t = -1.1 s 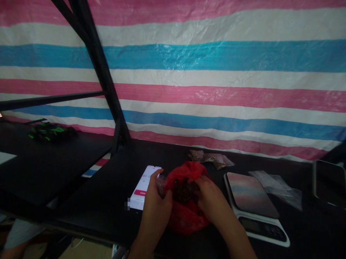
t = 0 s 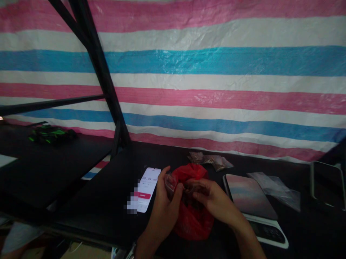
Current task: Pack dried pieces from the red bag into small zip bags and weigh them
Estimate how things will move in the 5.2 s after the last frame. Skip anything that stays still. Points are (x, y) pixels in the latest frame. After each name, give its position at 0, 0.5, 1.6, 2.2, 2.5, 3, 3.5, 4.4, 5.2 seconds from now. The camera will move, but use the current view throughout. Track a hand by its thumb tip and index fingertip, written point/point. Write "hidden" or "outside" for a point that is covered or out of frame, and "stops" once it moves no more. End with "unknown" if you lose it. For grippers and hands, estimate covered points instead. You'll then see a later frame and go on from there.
small clear zip bag: (171, 184) (179, 189) (170, 207) (160, 201) (161, 195) (164, 191) (166, 188) (180, 194) (182, 195)
small clear plastic scoop cup: (194, 189) (187, 185) (196, 207) (201, 199) (196, 202) (194, 194) (196, 189) (187, 190) (186, 189)
left hand: (177, 183)/(168, 168) (182, 192)/(184, 178) (183, 201)/(169, 195) (169, 201)/(162, 188) (171, 196)/(165, 184) (176, 193)/(170, 181) (176, 185)/(168, 174) (182, 199)/(185, 180) (187, 201)/(184, 178)
right hand: (192, 195)/(182, 186) (193, 189)/(176, 179) (207, 213)/(189, 206) (207, 206)/(192, 194) (203, 207)/(191, 193) (199, 203)/(184, 191) (196, 194)/(187, 185) (195, 195)/(176, 188) (193, 197)/(177, 182)

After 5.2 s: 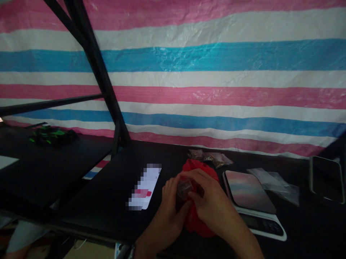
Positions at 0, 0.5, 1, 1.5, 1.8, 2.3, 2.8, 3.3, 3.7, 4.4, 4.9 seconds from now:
small clear zip bag: (182, 191) (180, 193) (175, 188) (175, 185) (171, 183) (159, 178) (139, 185) (125, 195) (122, 196) (128, 192) (132, 188)
small clear plastic scoop cup: (186, 186) (183, 185) (179, 184) (179, 181) (188, 171) (200, 186) (199, 190) (198, 195) stops
left hand: (187, 198)/(183, 175) (185, 196)/(182, 175) (179, 190)/(173, 174) (182, 189)/(181, 178) (176, 183)/(174, 175) (158, 176)/(161, 173) (133, 181)/(141, 170) (117, 190)/(127, 181) (114, 191)/(126, 181) (130, 190)/(134, 176) (131, 190)/(137, 175)
right hand: (193, 193)/(177, 179) (193, 198)/(169, 188) (186, 187)/(171, 179) (184, 185)/(174, 176) (195, 175)/(187, 167) (209, 188)/(196, 178) (185, 199)/(174, 199) (157, 202)/(155, 199) (160, 200)/(158, 200) (163, 176)/(161, 176) (164, 175)/(163, 177)

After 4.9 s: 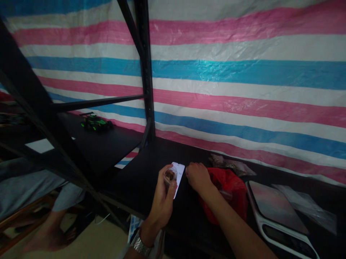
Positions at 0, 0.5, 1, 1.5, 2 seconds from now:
small clear zip bag: (170, 176) (194, 179) (224, 183) (199, 191) (202, 191)
small clear plastic scoop cup: (227, 195) (226, 187) (236, 193) (221, 186) (233, 181)
left hand: (172, 177)/(171, 167) (199, 184)/(194, 167) (222, 184)/(219, 170) (206, 194)/(202, 178) (210, 188)/(206, 179)
right hand: (189, 172)/(187, 174) (227, 183)/(218, 184) (226, 196)/(220, 178) (228, 190)/(219, 177) (235, 186)/(230, 174)

